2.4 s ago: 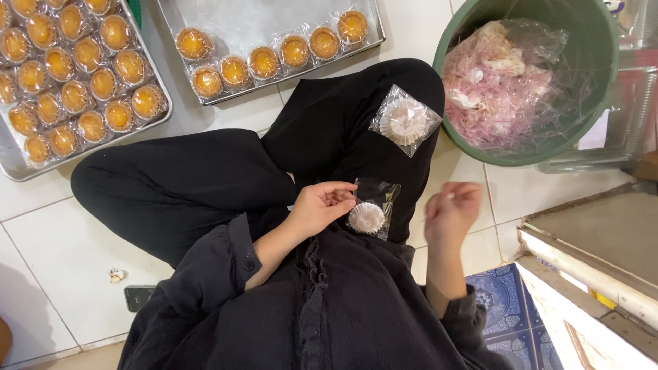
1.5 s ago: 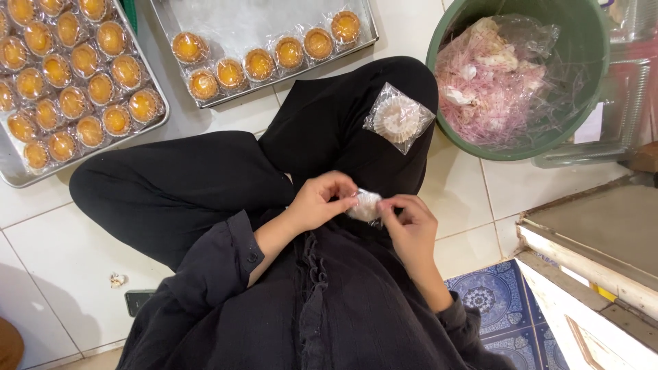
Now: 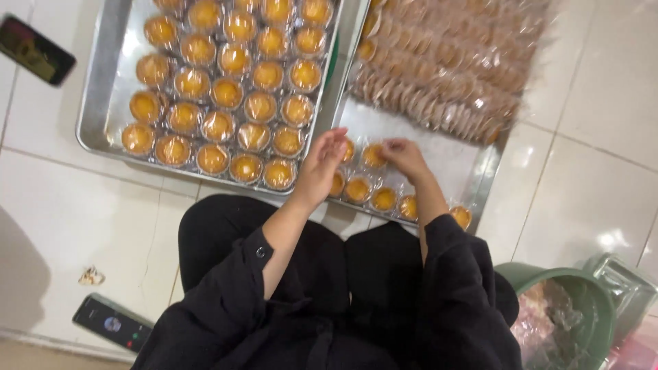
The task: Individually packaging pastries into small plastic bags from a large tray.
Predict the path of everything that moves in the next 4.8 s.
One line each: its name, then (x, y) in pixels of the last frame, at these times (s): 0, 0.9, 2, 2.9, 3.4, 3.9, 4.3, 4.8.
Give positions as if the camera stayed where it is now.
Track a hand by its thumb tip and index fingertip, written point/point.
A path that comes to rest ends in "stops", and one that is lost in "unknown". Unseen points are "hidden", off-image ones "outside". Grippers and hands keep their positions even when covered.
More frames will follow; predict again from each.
bagged egg tart stack: (374, 155) (369, 167) stops
bagged egg tart 2: hidden (477, 151) outside outside outside outside outside outside
left hand: (345, 146)/(344, 134) (360, 151)/(362, 144) outside outside/(405, 364) outside/(424, 364) outside outside outside
right hand: (374, 158)/(378, 148) (492, 154)/(496, 149) outside (589, 367)/(588, 349) (562, 346)/(564, 329) outside outside outside

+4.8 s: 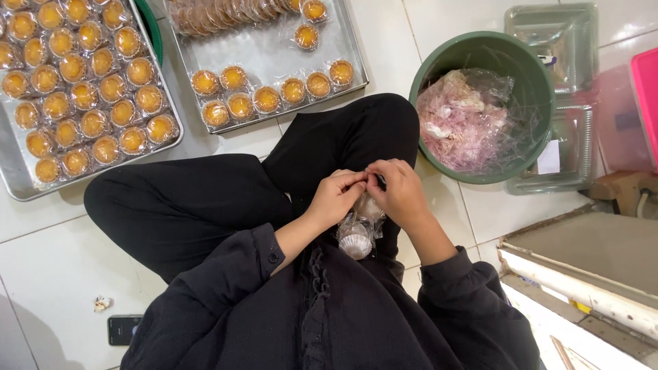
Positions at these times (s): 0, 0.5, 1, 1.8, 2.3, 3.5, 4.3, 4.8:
bagged egg tart 2: (370, 203) (375, 200) (379, 206) (374, 204) (371, 196) (386, 142) stops
bagged egg tart 3: (355, 243) (355, 243) (355, 243) (355, 243) (355, 243) (363, 220) (371, 208) (383, 169)
left hand: (364, 185)/(369, 175) (354, 182)/(358, 168) (369, 198)/(368, 183) (364, 193)/(363, 183) (353, 186)/(362, 189) (352, 204)/(360, 199) (351, 196)/(361, 197) (341, 188)/(349, 172)
right hand: (375, 175)/(371, 168) (438, 187)/(464, 183) (393, 194)/(416, 181) (394, 200)/(418, 189) (405, 194)/(395, 196) (425, 189)/(453, 193) (397, 204)/(387, 205) (404, 159)/(405, 157)

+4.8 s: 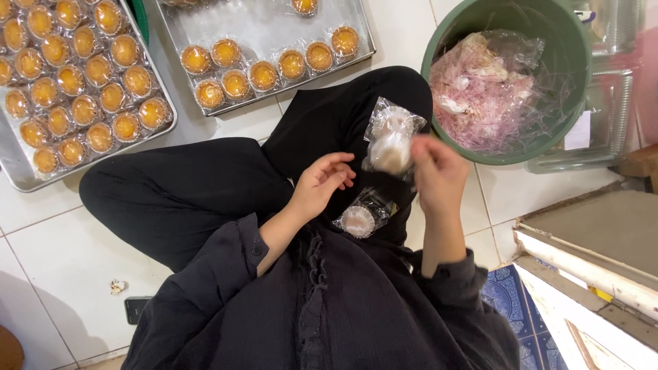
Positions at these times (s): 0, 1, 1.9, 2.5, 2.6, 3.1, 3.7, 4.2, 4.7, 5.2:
bagged egg tart 2: (393, 121) hidden hidden hidden hidden (321, 135) (257, 23) (249, 45) stops
bagged egg tart 3: (391, 153) (396, 125) (396, 125) hidden hidden hidden hidden hidden hidden hidden
bagged egg tart 4: (358, 220) (366, 212) (367, 209) (397, 129) (401, 121) hidden hidden hidden hidden hidden
bagged egg tart 8: (304, 5) (304, 5) (304, 5) (304, 5) (304, 5) (304, 5) (304, 5) (304, 5) (304, 5) outside
left hand: (344, 175)/(352, 157) (353, 193)/(357, 181) (349, 193)/(358, 198) (392, 127)/(377, 103) (398, 120)/(379, 95) (314, 126)/(316, 108) (135, 32)/(156, 27) (169, 36)/(182, 32) (170, 38)/(181, 32) (175, 43)/(185, 35)
right hand: (414, 142)/(414, 139) (449, 184)/(477, 187) (392, 204)/(384, 207) (419, 123)/(425, 120) (427, 117)/(429, 115) (330, 160)/(335, 132) (257, 20)/(255, 15) (272, 8)/outside outside outside

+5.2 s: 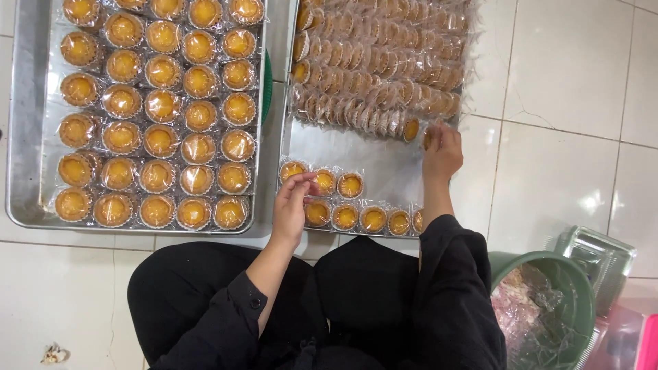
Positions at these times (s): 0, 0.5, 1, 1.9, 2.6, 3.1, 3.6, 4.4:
bagged egg tart 5: hidden (413, 128) (427, 149) outside outside outside outside outside
left hand: (305, 183)/(314, 176) (304, 181)/(316, 178) (309, 184)/(313, 178) outside outside outside outside outside
right hand: (435, 131)/(435, 131) (409, 126)/(413, 122) (438, 139)/(439, 138) outside (547, 314)/(552, 298) outside outside outside

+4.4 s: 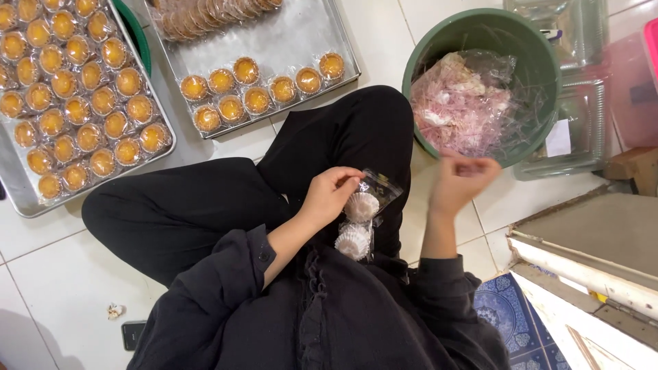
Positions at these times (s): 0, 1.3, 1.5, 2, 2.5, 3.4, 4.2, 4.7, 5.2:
bagged egg tart 5: (361, 206) (361, 201) (368, 195) (370, 196) (369, 177) (381, 137) stops
bagged egg tart 6: (353, 244) (353, 244) (353, 244) (353, 244) (353, 244) (352, 239) (357, 227) (363, 211) (365, 202)
left hand: (358, 182)/(364, 176) (359, 174)/(365, 168) (351, 173)/(355, 160) (350, 180)/(358, 177) (348, 187)/(345, 172) (347, 228)/(354, 224) (359, 205)/(367, 201) (351, 198)/(352, 182) (344, 186)/(353, 190)
right hand: (438, 160)/(458, 158) (384, 166)/(386, 162) (449, 159)/(479, 164) (392, 186)/(395, 175) (389, 169)/(392, 165) (359, 221)/(360, 221) (376, 193)/(383, 198) (390, 204)/(405, 195) (396, 194)/(385, 196)

